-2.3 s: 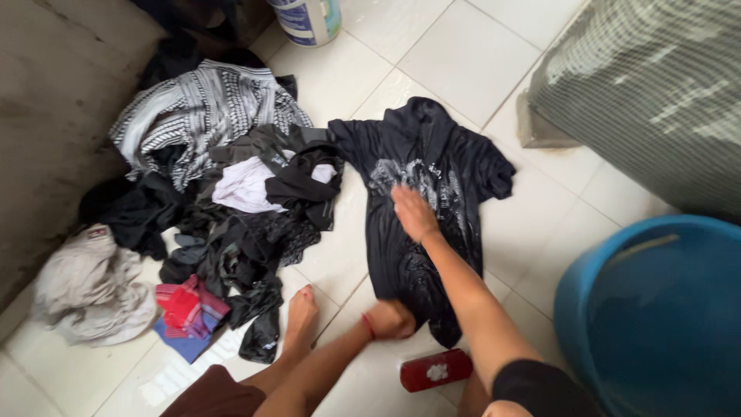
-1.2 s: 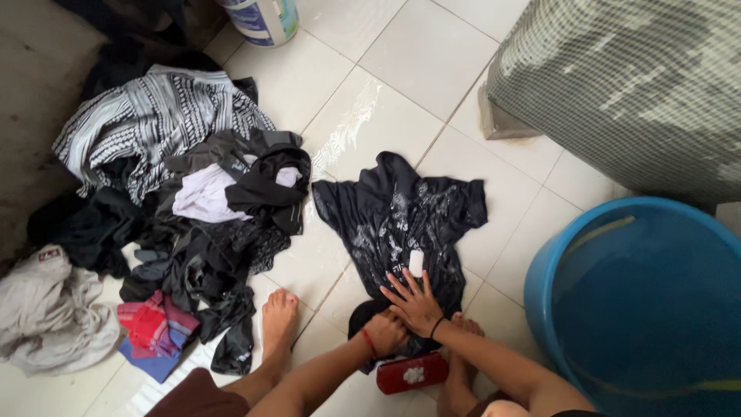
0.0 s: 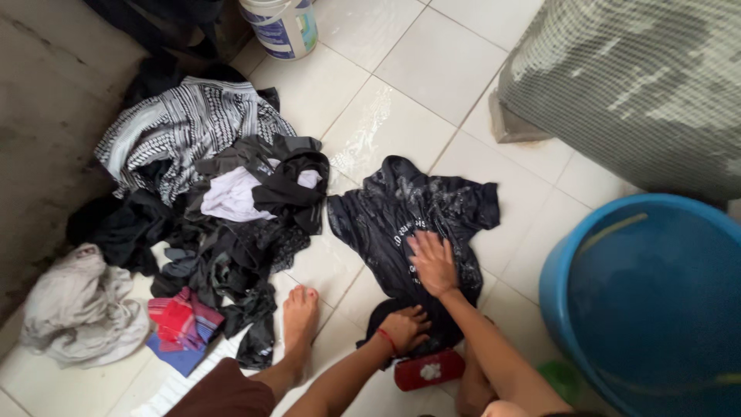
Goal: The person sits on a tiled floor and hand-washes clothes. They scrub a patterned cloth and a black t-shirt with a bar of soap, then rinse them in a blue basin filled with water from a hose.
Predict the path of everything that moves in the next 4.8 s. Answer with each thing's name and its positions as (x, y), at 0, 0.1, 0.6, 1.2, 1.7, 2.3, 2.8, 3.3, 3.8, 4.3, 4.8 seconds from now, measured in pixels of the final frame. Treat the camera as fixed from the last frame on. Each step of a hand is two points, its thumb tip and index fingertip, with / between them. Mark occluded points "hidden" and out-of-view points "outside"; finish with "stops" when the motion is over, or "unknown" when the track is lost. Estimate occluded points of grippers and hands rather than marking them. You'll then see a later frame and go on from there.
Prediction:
black printed t-shirt: (415, 243) (417, 247) (425, 266) (428, 257) (429, 259) (433, 255) (432, 249) (432, 250) (430, 263) stops
white soap bar: (457, 260) (460, 260) (476, 261) (466, 255) (469, 253) (423, 252) (379, 252) (379, 252) (377, 261) (376, 256) (369, 261)
left hand: (426, 340)/(427, 325) (425, 341)/(429, 324) (359, 295)/(351, 272) (406, 311)/(402, 287) (396, 322)/(389, 298) (396, 327)/(389, 306) (394, 327)/(390, 315) (393, 330)/(392, 316) (394, 342)/(391, 328) (394, 333)/(388, 332) (374, 229)/(370, 237)
right hand: (411, 254)/(409, 232) (435, 250)/(435, 230) (475, 259)/(474, 248) (457, 258)/(472, 243) (461, 267)/(473, 244) (377, 293)/(372, 276) (364, 299)/(352, 276) (367, 305)/(354, 282) (376, 289)/(366, 258) (375, 242)/(381, 216) (368, 267)/(378, 252)

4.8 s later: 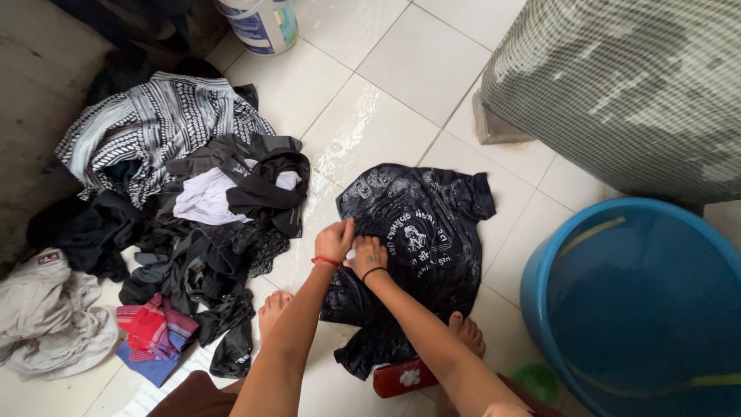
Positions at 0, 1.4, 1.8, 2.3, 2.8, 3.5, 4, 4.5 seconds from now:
black printed t-shirt: (415, 257) (425, 258) (423, 254) (418, 284) (424, 279) (412, 272) (422, 277) (451, 160)
white soap bar: (351, 253) (363, 254) (368, 254) (368, 254) (357, 256) hidden hidden hidden
left hand: (353, 221)/(349, 229) (395, 308)/(386, 307) (394, 307)/(383, 306) (394, 326)/(381, 320) (381, 313)/(367, 307) (390, 310)/(367, 299) (382, 206)/(371, 195) (339, 130)/(332, 118)
right hand: (349, 260)/(358, 244) (369, 256)/(382, 223) (443, 173)/(460, 153) (372, 253)/(368, 232) (362, 269)/(367, 248) (414, 223)/(423, 193) (453, 207)/(464, 197) (519, 199)/(528, 188)

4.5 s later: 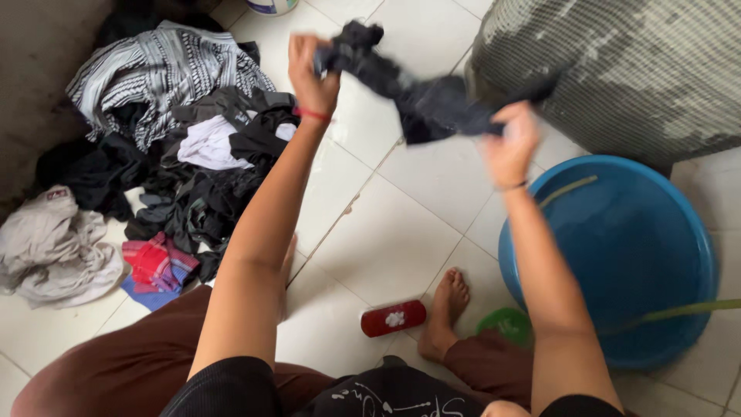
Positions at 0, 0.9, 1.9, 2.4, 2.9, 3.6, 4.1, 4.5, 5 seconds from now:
black printed t-shirt: (428, 98) (373, 127) (373, 160) (383, 150) (382, 173) (379, 220) (375, 249) (375, 271) (382, 265)
left hand: (333, 67)/(328, 53) (366, 228)/(366, 207) (369, 282)/(369, 272) (373, 206)/(369, 184) (379, 194)/(371, 188) (379, 196)/(371, 184) (380, 206)/(367, 195) (379, 244)/(377, 220) (371, 262)/(365, 231)
right hand: (486, 139)/(493, 127) (293, 155)/(294, 131) (363, 208)/(368, 189) (377, 198)/(378, 180) (385, 181)/(387, 175) (397, 194)/(402, 182) (382, 196)/(388, 191) (376, 234)/(383, 218) (388, 254)/(393, 225)

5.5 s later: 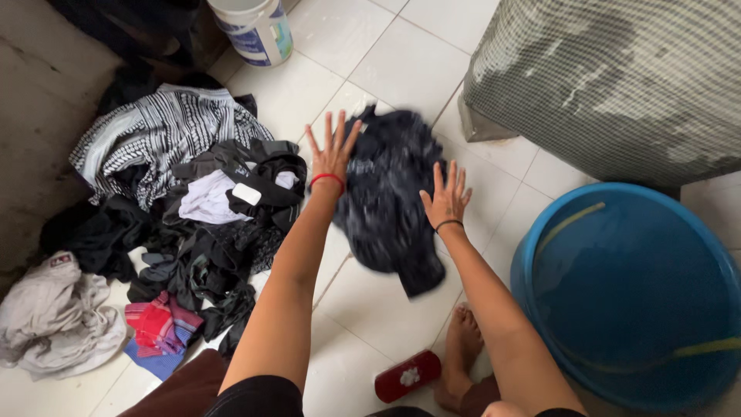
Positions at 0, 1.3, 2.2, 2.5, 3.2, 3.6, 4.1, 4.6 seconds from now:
black printed t-shirt: (390, 195) (390, 176) (388, 173) (387, 174) (381, 183) (382, 176) stops
left hand: (333, 160)/(358, 128) (398, 293)/(397, 279) (390, 217)/(381, 206) (331, 212)/(319, 221) (319, 206)/(318, 205) (338, 174)/(338, 169) (384, 229)/(383, 206) (382, 226)/(381, 218)
right hand: (421, 198)/(435, 171) (421, 259)/(430, 249) (393, 236)/(399, 218) (393, 238)/(398, 217) (397, 235)/(400, 219) (383, 185)/(382, 169) (429, 164)/(430, 152) (570, 224)/(567, 227)

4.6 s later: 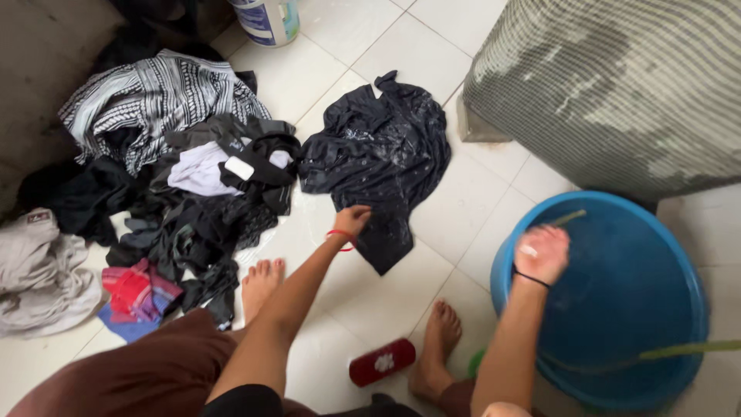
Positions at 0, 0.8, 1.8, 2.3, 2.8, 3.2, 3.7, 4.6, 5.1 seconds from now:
black printed t-shirt: (380, 160) (380, 174) (384, 140) (384, 152) (384, 159) (381, 158) (386, 155) (381, 159) (386, 168)
red scrub brush: (382, 361) (373, 380) (433, 205) (439, 241) (430, 248) (400, 238) (381, 253) (387, 248) (448, 253)
left hand: (373, 211)/(373, 203) (375, 224)/(371, 220) (381, 279)/(362, 226) (401, 240)/(404, 219) (363, 266)/(366, 250) (382, 276)/(364, 231) (385, 275)/(367, 227) (387, 281)/(371, 229) (398, 293)/(397, 259)
right hand: (552, 223)/(549, 226) (391, 399)/(355, 374) (412, 217)/(416, 203) (425, 240)/(442, 222) (420, 252)/(431, 229) (391, 247)/(388, 226) (382, 253)/(384, 240) (395, 246)/(393, 227) (440, 257)/(445, 232)

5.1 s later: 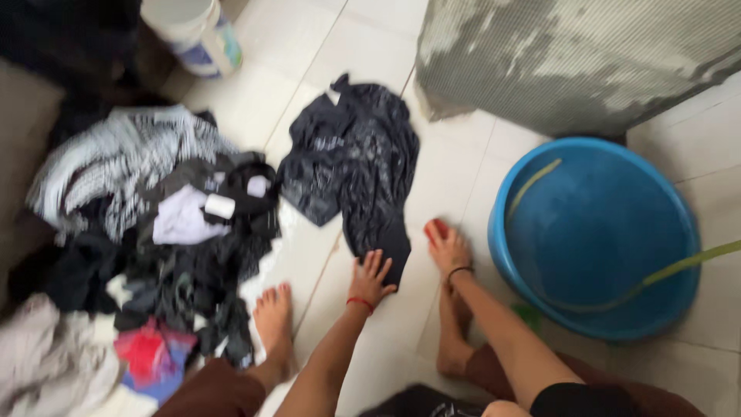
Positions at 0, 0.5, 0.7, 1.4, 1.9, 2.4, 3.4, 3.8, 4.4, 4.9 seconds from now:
black printed t-shirt: (353, 168) (355, 155) (351, 164) (350, 160) (351, 175) (356, 177) (360, 182) (359, 183) (365, 183) (364, 180)
red scrub brush: (438, 234) (378, 265) (377, 203) (380, 171) (400, 235) (375, 240) (407, 149) (393, 155) (372, 153) (356, 166)
left hand: (395, 287)/(386, 253) (393, 297)/(396, 288) (395, 304)/(397, 287) (398, 299)/(397, 289) (344, 258)/(342, 234) (377, 283)/(381, 268) (375, 286)/(378, 273) (374, 288)/(377, 276) (376, 292)/(379, 281) (376, 297)/(378, 283)
right hand: (427, 241)/(426, 217) (376, 278)/(364, 265) (381, 222)/(374, 211) (377, 180)/(383, 156) (401, 253)/(400, 217) (374, 262)/(376, 237) (393, 168)/(400, 149) (382, 169)/(393, 162) (363, 173)/(363, 156) (350, 179)/(351, 156)

